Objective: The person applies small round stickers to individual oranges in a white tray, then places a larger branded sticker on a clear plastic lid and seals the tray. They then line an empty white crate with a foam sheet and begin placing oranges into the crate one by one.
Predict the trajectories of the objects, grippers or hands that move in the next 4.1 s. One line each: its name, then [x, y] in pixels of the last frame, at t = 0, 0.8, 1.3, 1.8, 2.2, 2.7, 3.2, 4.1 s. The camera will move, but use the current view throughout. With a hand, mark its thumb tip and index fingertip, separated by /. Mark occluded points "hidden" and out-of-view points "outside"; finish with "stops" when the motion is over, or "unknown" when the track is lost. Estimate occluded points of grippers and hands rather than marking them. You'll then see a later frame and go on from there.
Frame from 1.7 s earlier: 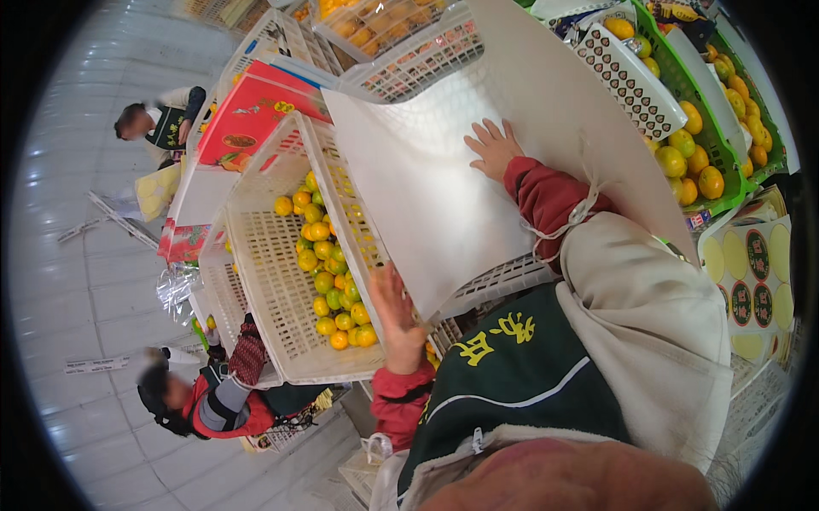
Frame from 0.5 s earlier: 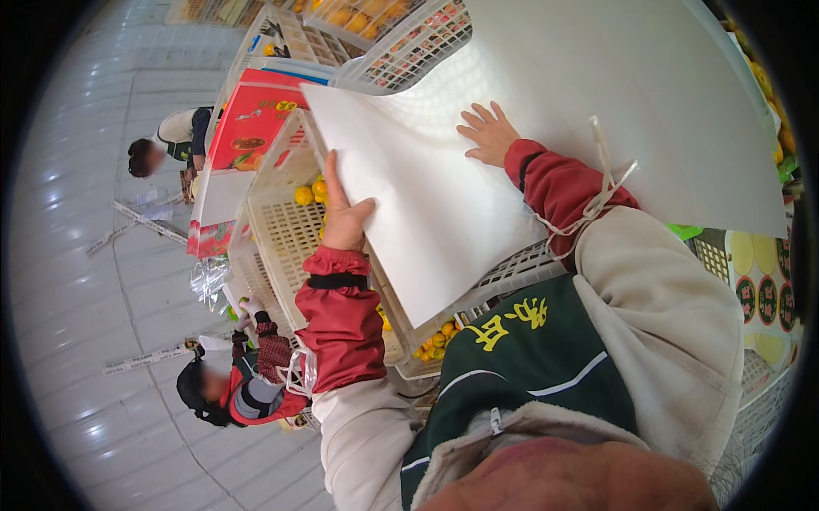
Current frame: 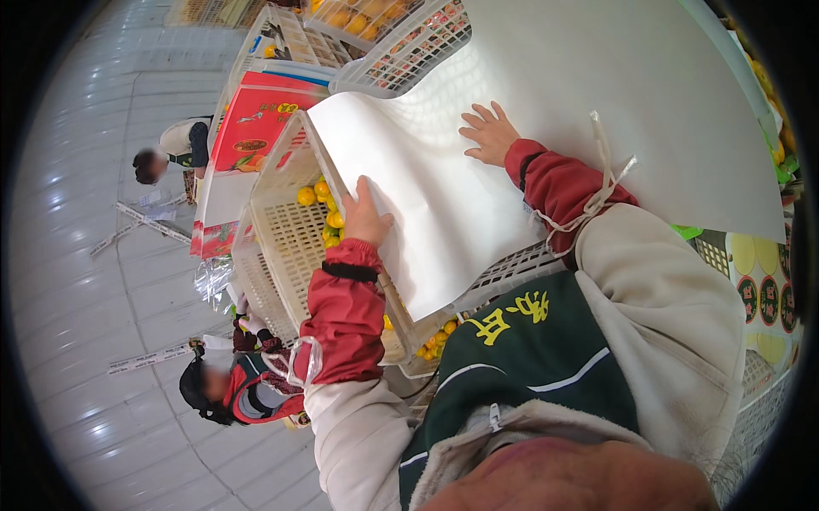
white foam sheet: [525, 147] [513, 149] [510, 148] [510, 154] [492, 154] [506, 154] [477, 213] [496, 137]
left hand: [384, 219]/[360, 180] [391, 182]/[382, 173] [429, 243]/[427, 229] [404, 208]/[401, 200] [410, 202]/[404, 191] [408, 197]/[404, 190] [399, 188]/[395, 185] [400, 188]/[395, 178]
right hand: [470, 152]/[464, 132] [456, 161]/[445, 142] [458, 164]/[446, 143] [457, 167]/[445, 146] [442, 171]/[429, 149] [440, 167]/[429, 149] [437, 165]/[426, 143] [410, 169]/[405, 147]

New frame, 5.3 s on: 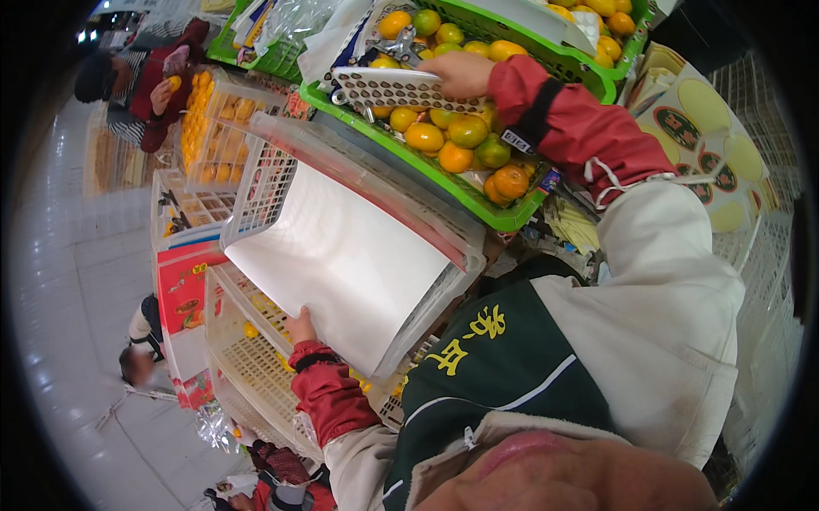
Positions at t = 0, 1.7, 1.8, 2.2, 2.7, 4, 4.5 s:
white foam sheet: [352, 249] [355, 218] [357, 218] [368, 245] [367, 248] [349, 194] hidden
left hand: [304, 308]/[295, 302] [315, 274]/[313, 274] [316, 272]/[313, 273] [314, 281]/[312, 278] [318, 287]/[314, 287] [316, 294]/[312, 292] [275, 262]/[243, 273]

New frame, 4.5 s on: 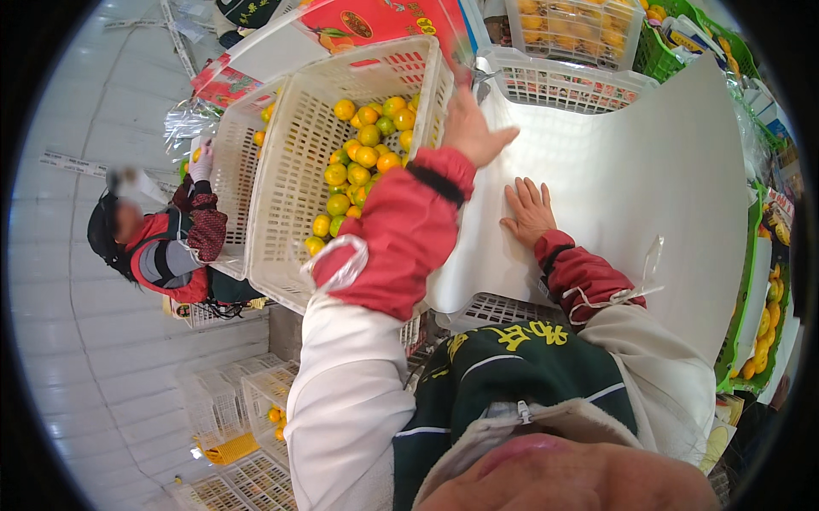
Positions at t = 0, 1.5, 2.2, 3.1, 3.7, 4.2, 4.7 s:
white foam sheet: hidden [583, 197] [575, 185] [588, 173] [556, 173] [559, 167] [567, 176]
left hand: [508, 133]/[467, 92] [490, 75]/[471, 47] [482, 39]/[447, 17] [519, 246]/[512, 205] [556, 229]/[546, 206] [576, 217]/[603, 219] [599, 288]/[617, 234]

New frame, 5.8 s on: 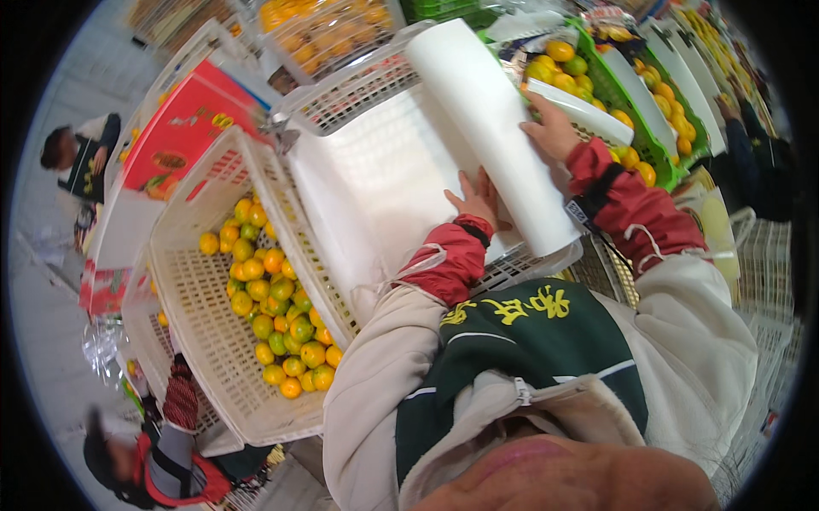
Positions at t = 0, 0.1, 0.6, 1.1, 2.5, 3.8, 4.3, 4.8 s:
white foam sheet: [409, 172] [412, 175] [402, 173] [402, 174] [392, 171] [395, 179] [399, 176] [400, 170]
left hand: [511, 229]/[493, 181] [509, 231]/[492, 178] [503, 234]/[486, 179] [501, 233]/[485, 177] [482, 121]/[458, 109] [491, 122]/[462, 109] [495, 123]/[467, 111] [498, 123]/[471, 110]
right hand: [526, 123]/[525, 96] [522, 122]/[519, 99] [484, 149]/[490, 108] [515, 168]/[518, 122] [511, 66]/[504, 57] [539, 101]/[539, 97] [514, 41]/[510, 31] [451, 35]/[452, 34]

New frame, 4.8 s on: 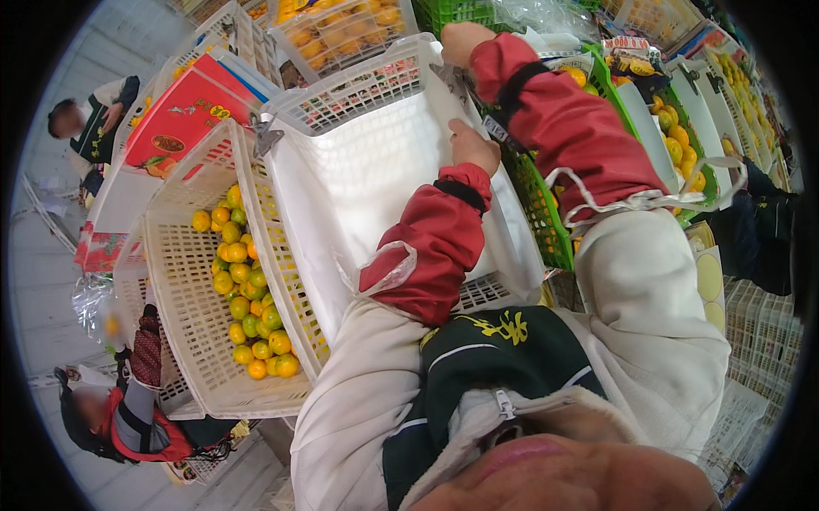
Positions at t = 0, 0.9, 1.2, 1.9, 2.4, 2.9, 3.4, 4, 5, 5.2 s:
white foam sheet: [384, 179] [390, 192] [419, 230] [366, 224] stops
orange: hidden hidden hidden hidden [192, 318] [228, 324] [245, 328] [345, 279] [354, 317] [354, 317]
orange: hidden hidden hidden hidden hidden hidden hidden hidden [265, 341] [224, 332]
left hand: [487, 145]/[461, 128] [499, 141]/[461, 129] [406, 200]/[415, 159] [252, 283]/[244, 289] [220, 316]/[182, 280] [207, 309]/[233, 276] [289, 304]/[264, 269] [169, 364]/[170, 347] [267, 332]/[269, 327] [207, 334]/[234, 315]
right hand: [450, 50]/[452, 47] [506, 195]/[499, 160] [513, 190]/[510, 157] [471, 304]/[458, 272] [398, 280]/[375, 254] [286, 286]/[263, 255] [283, 305]/[265, 276] [377, 263]/[366, 247] [385, 290]/[370, 267] [365, 256]/[355, 237]

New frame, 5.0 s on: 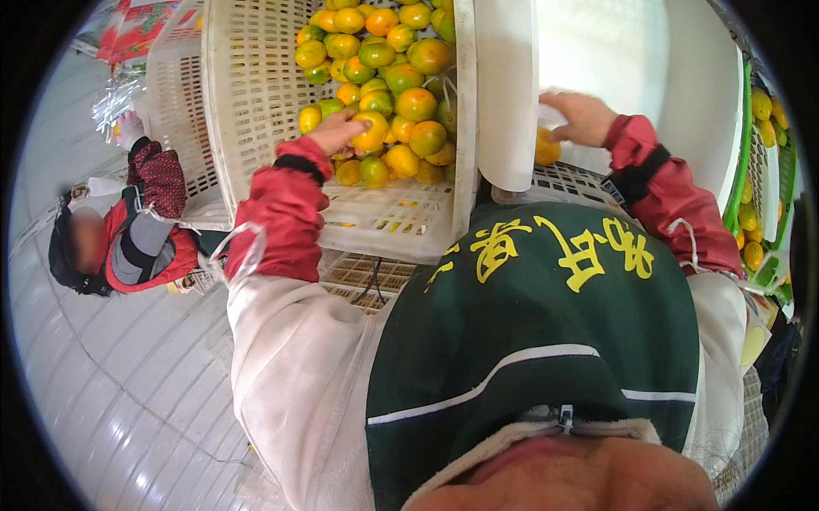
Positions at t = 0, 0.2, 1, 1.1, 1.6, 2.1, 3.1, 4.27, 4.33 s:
orange: [369, 130] [334, 96] [579, 94] [593, 114] [586, 161] [580, 151] stops
orange: hidden hidden hidden hidden hidden [407, 161] [477, 59] [484, 74] [484, 75]
left hand: [371, 120]/[368, 117] [298, 96]/[347, 81] [392, 88]/[379, 36] [331, 82]/[336, 45] [256, 89]/[271, 69] [412, 175]/[393, 152] [420, 42]/[480, 59] [506, 91]/[457, 14] [505, 86]/[458, 15]
right hand: [555, 136]/[544, 101] [574, 89]/[564, 63] [581, 116]/[564, 63] [597, 129]/[588, 88] [605, 173]/[590, 150] [614, 126]/[605, 87] [477, 91]/[456, 21] [512, 51]/[476, 57] [510, 53]/[476, 58]

